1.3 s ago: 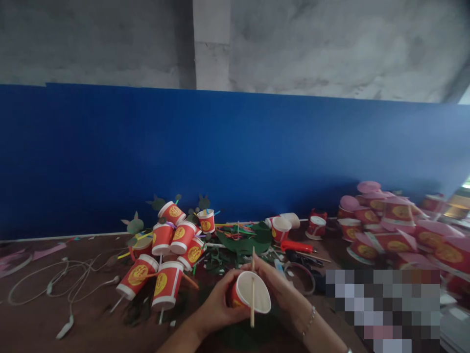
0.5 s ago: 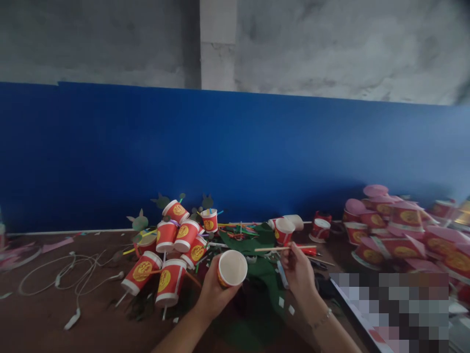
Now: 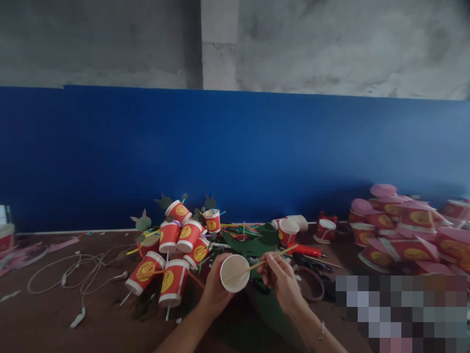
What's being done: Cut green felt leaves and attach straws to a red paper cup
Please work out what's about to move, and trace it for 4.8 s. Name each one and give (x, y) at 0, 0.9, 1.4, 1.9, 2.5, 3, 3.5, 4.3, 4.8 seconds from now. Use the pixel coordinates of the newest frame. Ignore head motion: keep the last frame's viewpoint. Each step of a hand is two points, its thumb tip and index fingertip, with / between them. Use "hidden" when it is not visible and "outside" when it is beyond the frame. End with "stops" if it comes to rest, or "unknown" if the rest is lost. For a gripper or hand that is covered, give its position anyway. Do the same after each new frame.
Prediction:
red paper cup: (234, 274) (234, 281) (231, 272) (230, 264) (212, 255) (221, 258) (226, 263) (245, 283) (234, 274)
wooden stick: (263, 262) (261, 267) (236, 277) (222, 291) (236, 294) (247, 292) (258, 291) (246, 295) (293, 251)
left hand: (241, 283)/(233, 259) (242, 290)/(234, 264) (240, 281)/(229, 256) (234, 279)/(219, 250) (223, 259)/(210, 247) (228, 265)/(215, 248) (232, 272)/(219, 253) (251, 298)/(248, 267) (230, 281)/(239, 272)
right hand: (267, 254)/(264, 262) (260, 258)/(258, 268) (261, 259)/(255, 264) (243, 291)/(237, 272) (262, 345)/(256, 340) unknown

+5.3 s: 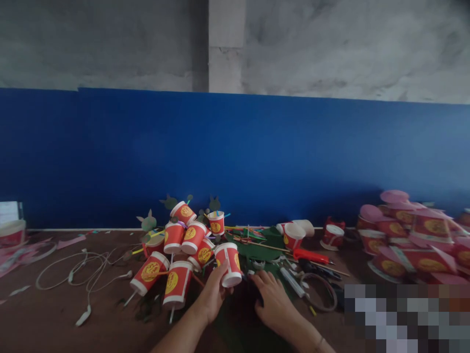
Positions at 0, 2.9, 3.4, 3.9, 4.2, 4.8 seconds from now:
left hand: (228, 261)/(233, 270) (220, 257)/(231, 269) (218, 254)/(230, 268) unknown
right hand: (265, 298)/(249, 275) (235, 288)/(216, 303) (233, 292)/(233, 310) (231, 289)/(231, 311) (235, 282)/(220, 307) (235, 282)/(220, 301)

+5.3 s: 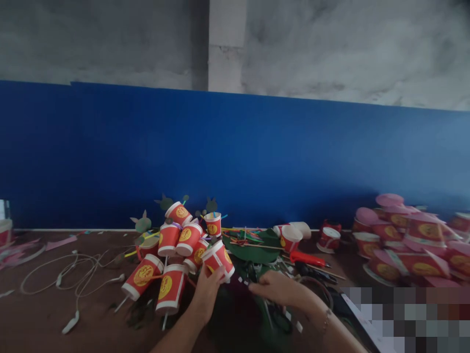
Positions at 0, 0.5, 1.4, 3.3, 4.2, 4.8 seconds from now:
red paper cup: (219, 262) (230, 273) (227, 273) (212, 261) (222, 265) (224, 267)
wooden stick: (260, 246) (255, 247) (248, 266) (257, 308) (256, 312) (247, 315)
black-handled scissors: (270, 304) (269, 325) stops
left hand: (222, 265)/(218, 256) (235, 284)/(227, 259) (235, 279)/(225, 259) (204, 262)/(210, 253) (212, 260)/(228, 257) (213, 260)/(230, 258)
right hand: (255, 279)/(266, 297) (264, 246)/(261, 249) (237, 269)/(234, 276) (239, 280)/(234, 250) (240, 286)/(228, 250) (239, 286)/(229, 250)

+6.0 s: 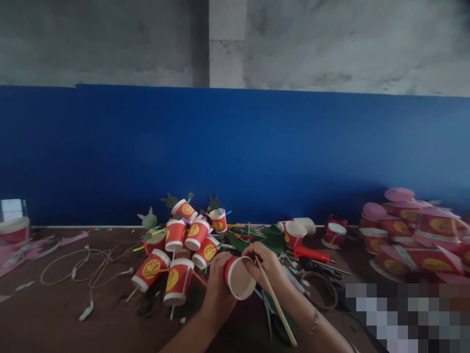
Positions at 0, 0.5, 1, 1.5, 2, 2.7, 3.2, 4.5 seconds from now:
wooden stick: (274, 298) (298, 276) (290, 289) (293, 297) (291, 296) (285, 304) (283, 271) (285, 282)
left hand: (238, 281)/(231, 257) (247, 287)/(235, 260) (245, 284)/(235, 259) (243, 284)/(229, 260) (244, 288)/(232, 261) (246, 289)/(233, 263) (245, 282)/(231, 258) (244, 284)/(234, 258)
right hand: (248, 261)/(244, 260) (263, 244)/(250, 244) (251, 256)/(248, 271) (250, 258)/(247, 272) (250, 259)/(246, 272) (243, 260)/(241, 271) (253, 247)/(248, 246) (251, 256)/(250, 253)

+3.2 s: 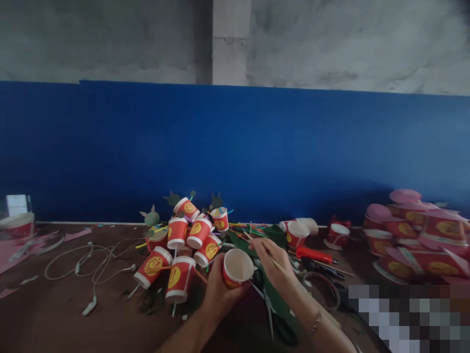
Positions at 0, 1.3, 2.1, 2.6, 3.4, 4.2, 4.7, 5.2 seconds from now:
red paper cup: (237, 269) (243, 268) (253, 284) (251, 283) (251, 283) (238, 271) stops
wooden stick: (285, 272) (287, 282) (291, 295) (288, 301) (282, 300) (299, 279) (294, 281) (293, 282)
left hand: (247, 281)/(233, 257) (245, 283)/(235, 257) (256, 305)/(256, 269) (259, 310)/(252, 269) (260, 310)/(254, 270) (246, 279)/(236, 253) stops
right hand: (255, 247)/(250, 245) (252, 255)/(252, 252) (255, 267)/(244, 262) (254, 263)/(246, 259) (257, 264)/(250, 262) (261, 256)/(257, 252) (258, 262)/(254, 258) (258, 264)/(253, 259)

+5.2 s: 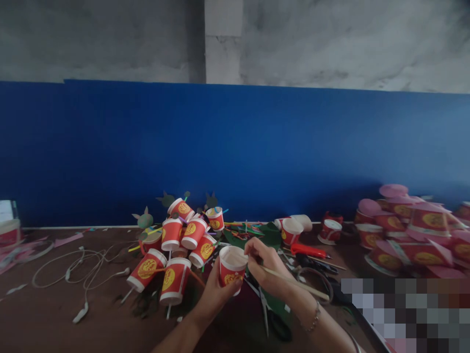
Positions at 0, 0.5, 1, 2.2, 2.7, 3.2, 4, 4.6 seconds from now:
red paper cup: (233, 270) (234, 271) (232, 266) (270, 321) (225, 261) (240, 251) (231, 261) (223, 268)
wooden stick: (286, 278) (279, 285) (268, 285) (293, 225) (268, 253) stops
left hand: (241, 278)/(232, 250) (244, 286)/(238, 256) (242, 278)/(232, 252) (268, 337)/(267, 298) (233, 271)/(219, 252) (230, 270)/(223, 250) (224, 327)/(230, 293) (219, 320)/(231, 297)
right hand: (252, 262)/(247, 258) (249, 263)/(243, 261) (254, 267)/(256, 284) (298, 220)/(297, 230) (268, 245)/(265, 241) (244, 255)/(246, 234) (233, 265)/(238, 241) (229, 277)/(234, 243)

